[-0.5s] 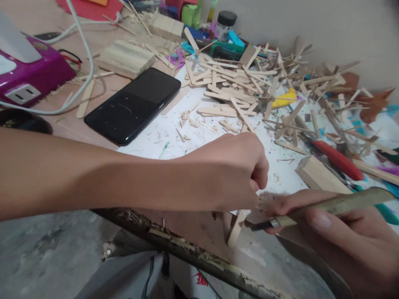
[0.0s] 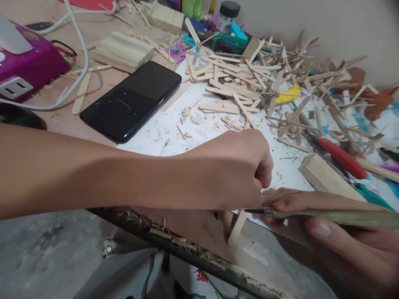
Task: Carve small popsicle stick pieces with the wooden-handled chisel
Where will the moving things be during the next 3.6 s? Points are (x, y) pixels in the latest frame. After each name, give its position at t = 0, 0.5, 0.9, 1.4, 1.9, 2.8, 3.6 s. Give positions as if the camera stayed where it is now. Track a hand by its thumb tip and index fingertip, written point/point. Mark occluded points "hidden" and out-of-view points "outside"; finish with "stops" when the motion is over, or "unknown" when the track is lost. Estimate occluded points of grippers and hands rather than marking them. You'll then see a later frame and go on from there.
wooden-handled chisel: (330, 218) (321, 207) (322, 208) (317, 196) (334, 210) (327, 214) (371, 207)
popsicle stick: (240, 220) (238, 221) (239, 221) (238, 221) (242, 222) (241, 222) (247, 216)
left hand: (244, 188)/(259, 197) (247, 192)/(260, 202) (247, 187)/(262, 200) (247, 190)/(262, 204) (245, 191)/(262, 201) (244, 186)/(262, 198) (248, 189)/(266, 202)
right hand: (301, 214)/(284, 206) (277, 200)/(271, 202) (283, 203)/(274, 201) (276, 199)/(263, 207) (287, 205)/(278, 203) (279, 209)/(276, 207) (336, 200)/(313, 203)

